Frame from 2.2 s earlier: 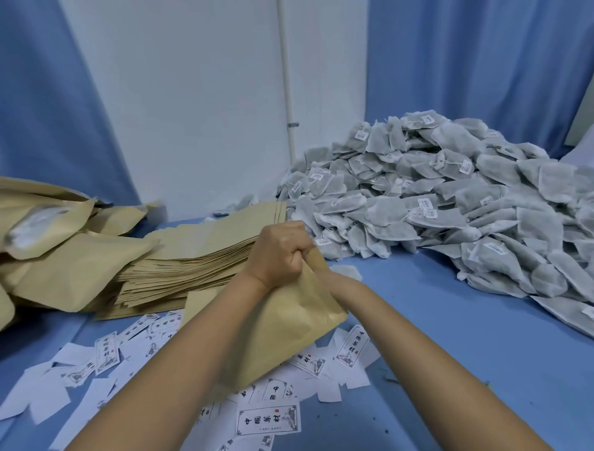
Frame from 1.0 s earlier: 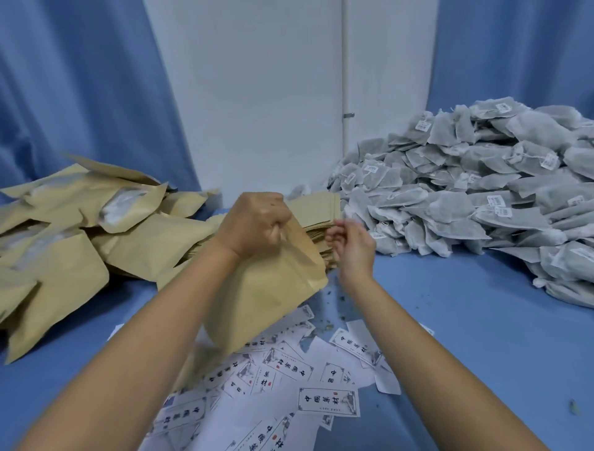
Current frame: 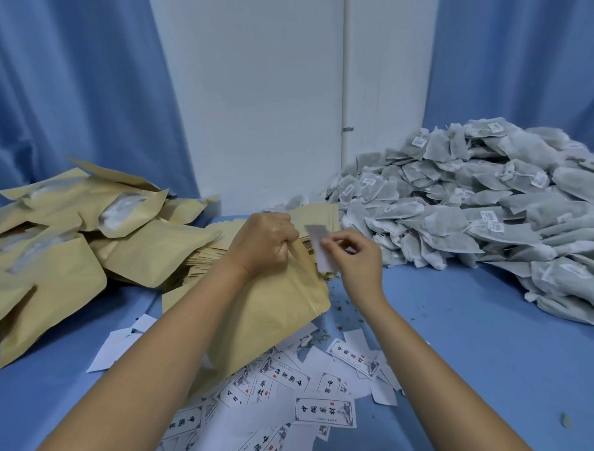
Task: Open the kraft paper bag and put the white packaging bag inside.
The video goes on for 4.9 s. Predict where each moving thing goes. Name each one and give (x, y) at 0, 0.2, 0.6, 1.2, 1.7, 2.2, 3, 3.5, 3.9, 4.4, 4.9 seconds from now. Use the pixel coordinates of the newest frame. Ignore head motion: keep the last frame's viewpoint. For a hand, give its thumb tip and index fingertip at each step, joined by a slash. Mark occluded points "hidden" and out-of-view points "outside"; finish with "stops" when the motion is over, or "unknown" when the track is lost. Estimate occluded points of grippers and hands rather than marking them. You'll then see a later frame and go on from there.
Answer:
kraft paper bag with window: (255, 312) (268, 314) (270, 302) (232, 261) (281, 228) (287, 245) (286, 241) (282, 236) (287, 241) (290, 237) (297, 240)
left hand: (278, 238)/(278, 250) (293, 236)/(294, 247) (286, 231)/(288, 241) (320, 211)/(336, 202) (294, 242)/(292, 223) (271, 291)/(266, 281) (269, 285)/(264, 279) (268, 281)/(262, 273) (272, 284)/(266, 276) (277, 283)/(272, 274) (281, 286)/(283, 288)
right hand: (320, 242)/(322, 246) (292, 248)/(294, 250) (331, 225)/(325, 230) (334, 194)/(300, 203) (325, 234)/(319, 234) (333, 264)/(330, 269) (331, 269)/(331, 276) (318, 270)/(325, 280) (302, 276)/(308, 284) (295, 278)/(308, 291) (289, 284)/(306, 298)

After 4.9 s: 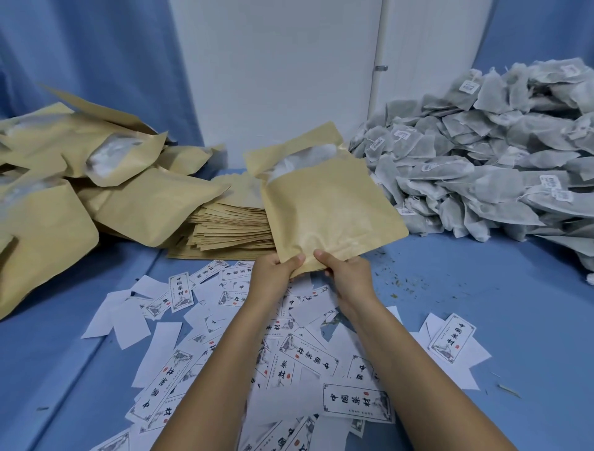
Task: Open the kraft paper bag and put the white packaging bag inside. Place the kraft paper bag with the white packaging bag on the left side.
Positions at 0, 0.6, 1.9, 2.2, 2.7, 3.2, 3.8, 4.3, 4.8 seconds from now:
kraft paper bag with window: (320, 200) (325, 198) (307, 194) (223, 178) outside outside stops
kraft paper bag with window: (243, 190) (243, 190) (243, 190) (243, 190) (243, 190) (277, 184) (270, 234) (296, 312) (307, 311)
left hand: (303, 253)/(305, 256) (300, 252)/(304, 262) (261, 222)/(261, 215) (150, 226)/(153, 208) outside (222, 238)/(227, 239) (277, 269)/(292, 253) (397, 265)/(375, 287) (386, 267)/(373, 280)
right hand: (312, 252)/(334, 269) (313, 254)/(319, 260) (366, 230)/(355, 211) (282, 224)/(275, 205) (27, 230)/(28, 235) (253, 240)/(279, 194) (339, 231)/(352, 217) (384, 257)/(364, 253) (382, 255)/(355, 256)

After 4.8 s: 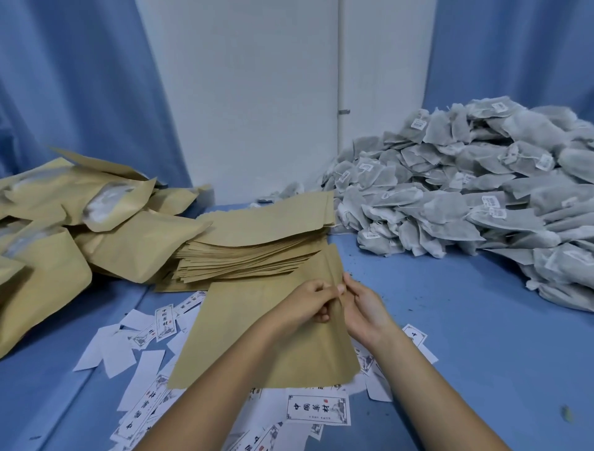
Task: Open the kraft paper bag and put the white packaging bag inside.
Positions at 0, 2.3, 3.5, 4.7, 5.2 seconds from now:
kraft paper bag with window: (265, 325) (318, 288) (320, 259) (304, 307) (293, 334)
bunch of white mesh sachets: hidden hidden (409, 259) (386, 221) (360, 252)
left hand: (342, 286)/(331, 298) (392, 219)/(357, 239) (394, 225)/(356, 240) (358, 232)/(338, 258) (315, 222)/(316, 250)
right hand: (340, 275)/(316, 277) (340, 266)/(345, 261) (419, 262)/(413, 266) (397, 219)/(373, 216) (369, 242)/(359, 239)

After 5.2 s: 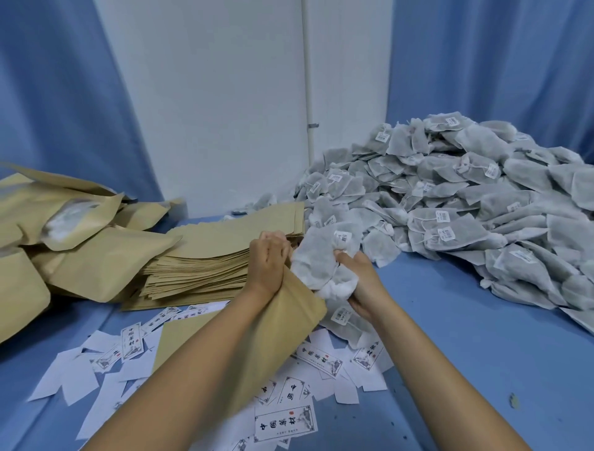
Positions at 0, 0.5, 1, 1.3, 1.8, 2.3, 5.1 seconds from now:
kraft paper bag with window: (249, 344) (264, 329) (251, 312) (255, 315) (236, 308) (226, 324) (218, 201)
white mesh sachet: (345, 321) (342, 302) (341, 290) hidden hidden hidden hidden
left hand: (279, 234)/(281, 260) (328, 239)/(320, 261) (291, 226)/(279, 250) (298, 225)/(291, 250) (273, 222)/(267, 245) (259, 224)/(258, 254) (270, 268)/(264, 232)
right hand: (333, 251)/(323, 248) (304, 278)/(301, 273) (332, 288)/(335, 269) (287, 281)/(285, 290) (327, 241)/(335, 242) (269, 264)/(259, 270) (288, 221)/(281, 217)

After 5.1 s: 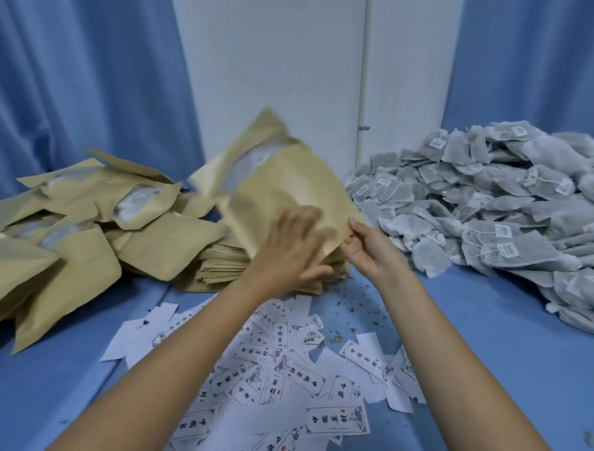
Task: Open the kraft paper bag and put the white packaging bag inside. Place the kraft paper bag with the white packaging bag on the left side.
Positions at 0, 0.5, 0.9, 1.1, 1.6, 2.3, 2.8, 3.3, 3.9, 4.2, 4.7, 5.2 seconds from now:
kraft paper bag with window: (283, 195) (296, 253) (294, 254) (292, 253) (293, 253) (297, 251) (298, 251) (303, 248) (307, 250) (306, 246) (194, 229) outside
left hand: (330, 265)/(327, 229) (303, 289)/(302, 287) (295, 302)/(289, 291) (296, 302)/(290, 290) (299, 301)/(292, 288) (299, 300)/(293, 287) (299, 296)/(298, 302) (295, 294)/(296, 302) (286, 295)/(287, 304) (271, 290)/(278, 285) (153, 273)/(160, 256) outside/(10, 314)
right hand: (347, 221)/(341, 216) (352, 269)/(349, 268) (355, 274)/(358, 281) (342, 278)/(346, 283) (333, 282)/(339, 288) (310, 296)/(311, 298) (307, 294)/(311, 314) (313, 289)/(315, 288) (353, 278)/(358, 282) (359, 276)/(359, 290) (265, 256)/(258, 249) (71, 300)/(68, 296)

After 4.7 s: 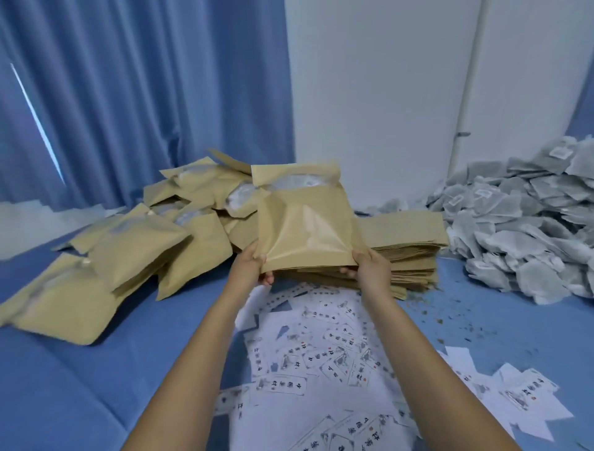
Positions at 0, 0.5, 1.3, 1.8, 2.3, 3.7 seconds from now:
kraft paper bag with window: (306, 221) (146, 239) (185, 287) stops
kraft paper bag with window: (394, 229) (394, 229) (367, 235) (384, 306) (370, 319) (359, 305)
left hand: (261, 255)/(265, 242) (151, 268)/(164, 270) (336, 278)/(337, 250) (404, 335)/(410, 320) (458, 303)/(434, 306) (422, 294)/(415, 297)
right hand: (356, 253)/(350, 247) (205, 267)/(201, 264) (387, 266)/(379, 264) (448, 297)/(438, 289) (446, 298)/(426, 294) (435, 307)/(433, 312)

